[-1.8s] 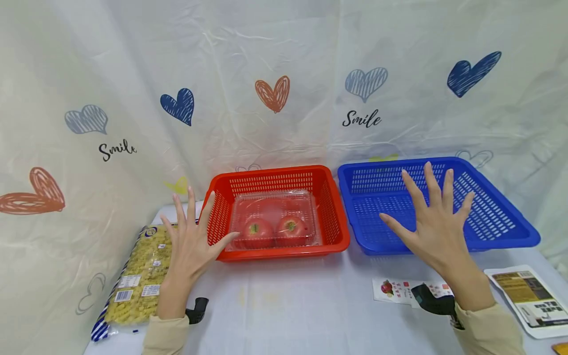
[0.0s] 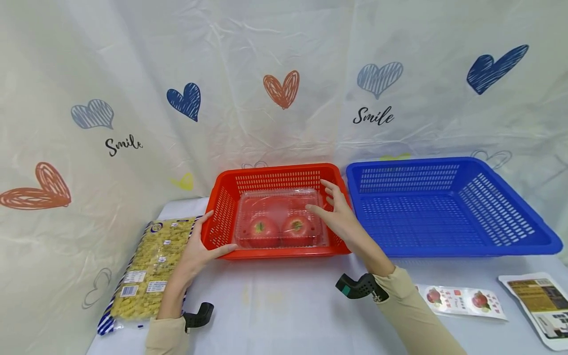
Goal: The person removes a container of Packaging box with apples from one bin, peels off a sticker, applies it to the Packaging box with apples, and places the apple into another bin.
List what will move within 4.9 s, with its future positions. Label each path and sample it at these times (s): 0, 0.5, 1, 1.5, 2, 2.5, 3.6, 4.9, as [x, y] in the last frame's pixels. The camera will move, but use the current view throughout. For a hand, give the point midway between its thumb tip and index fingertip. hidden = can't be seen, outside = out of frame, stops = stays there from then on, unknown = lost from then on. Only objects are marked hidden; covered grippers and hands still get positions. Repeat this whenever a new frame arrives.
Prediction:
clear plastic box with two apples: [279, 220] [279, 220] [279, 219] [277, 219] [276, 218] [273, 218] [272, 213] [267, 212]
right hand: [323, 192] [319, 197] [321, 199] [320, 202] [307, 209] [311, 208] [306, 198] [303, 191]

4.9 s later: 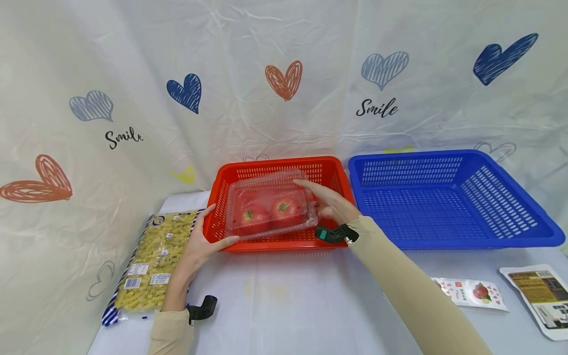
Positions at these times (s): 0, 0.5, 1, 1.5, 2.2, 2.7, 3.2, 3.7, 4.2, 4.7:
clear plastic box with two apples: [269, 206] [266, 205] [267, 194] [279, 191] [301, 275] [309, 301] [309, 309] [311, 307] [308, 303] [307, 300]
right hand: [306, 185] [303, 185] [308, 183] [330, 167] [354, 237] [360, 270] [353, 287] [357, 284] [354, 282] [360, 283]

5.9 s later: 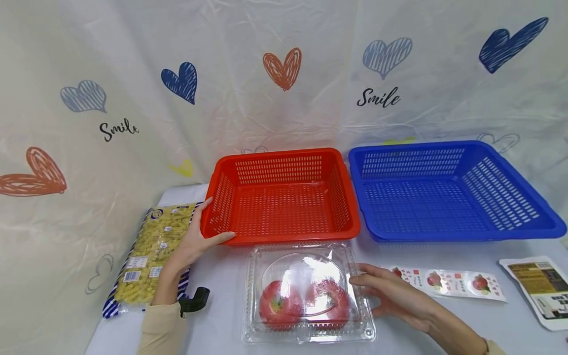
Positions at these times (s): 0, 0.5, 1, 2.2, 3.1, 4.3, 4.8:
strip of fruit stickers: [443, 282] [443, 282] [443, 282] [443, 282] [441, 286] hidden [438, 297]
single fruit label sticker: [405, 275] [405, 275] [405, 275] [405, 275] [404, 280] hidden [401, 287]
left hand: [227, 215] [218, 227] [247, 271] [263, 271] stops
right hand: [365, 275] [365, 274] [366, 274] [419, 264] [445, 282] unknown

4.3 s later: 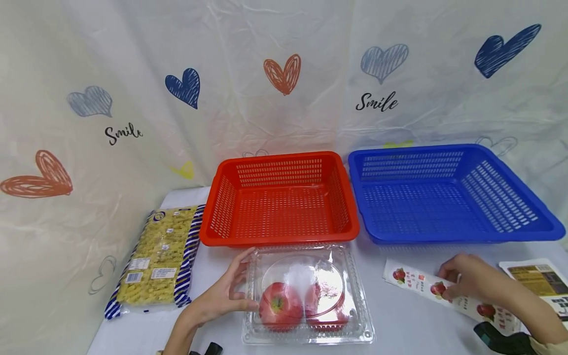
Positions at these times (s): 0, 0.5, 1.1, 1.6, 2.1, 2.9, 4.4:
strip of fruit stickers: hidden [435, 297] [355, 224] [331, 204] [318, 203] [305, 209] [300, 226]
single fruit label sticker: hidden [399, 288] [336, 201] [321, 169] [311, 168] [302, 177] [305, 198]
left hand: [263, 272] [264, 273] [263, 273] [258, 272] [267, 221] [300, 208] [304, 207]

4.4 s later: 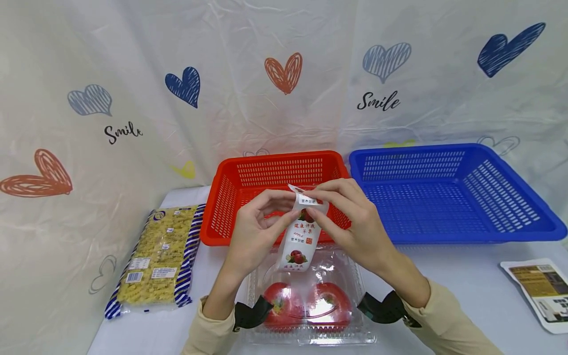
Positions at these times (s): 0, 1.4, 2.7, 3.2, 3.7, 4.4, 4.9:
strip of fruit stickers: [302, 227] [294, 231] [250, 242] [221, 279] [213, 296] [218, 291] [218, 293]
single fruit label sticker: [307, 198] [309, 203] [326, 205] [330, 208] [330, 212] [328, 214] [326, 217]
left hand: [306, 207] [303, 213] [240, 234] [219, 270] [222, 285] [228, 277] [227, 283]
right hand: [316, 207] [320, 208] [351, 203] [353, 204] [352, 207] [350, 210] [348, 212]

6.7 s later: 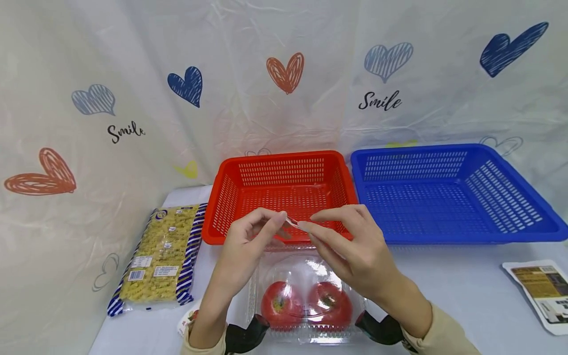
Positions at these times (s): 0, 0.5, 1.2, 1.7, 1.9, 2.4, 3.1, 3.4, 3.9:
single fruit label sticker: [294, 224] [292, 226] [302, 238] [302, 249] [304, 259] [304, 274] [302, 281] stops
left hand: [295, 222] [293, 222] [302, 235] [300, 243] [302, 253] [303, 268] stops
right hand: [314, 231] [300, 244] [316, 230] [318, 243] [319, 250] [318, 266] [315, 273] stops

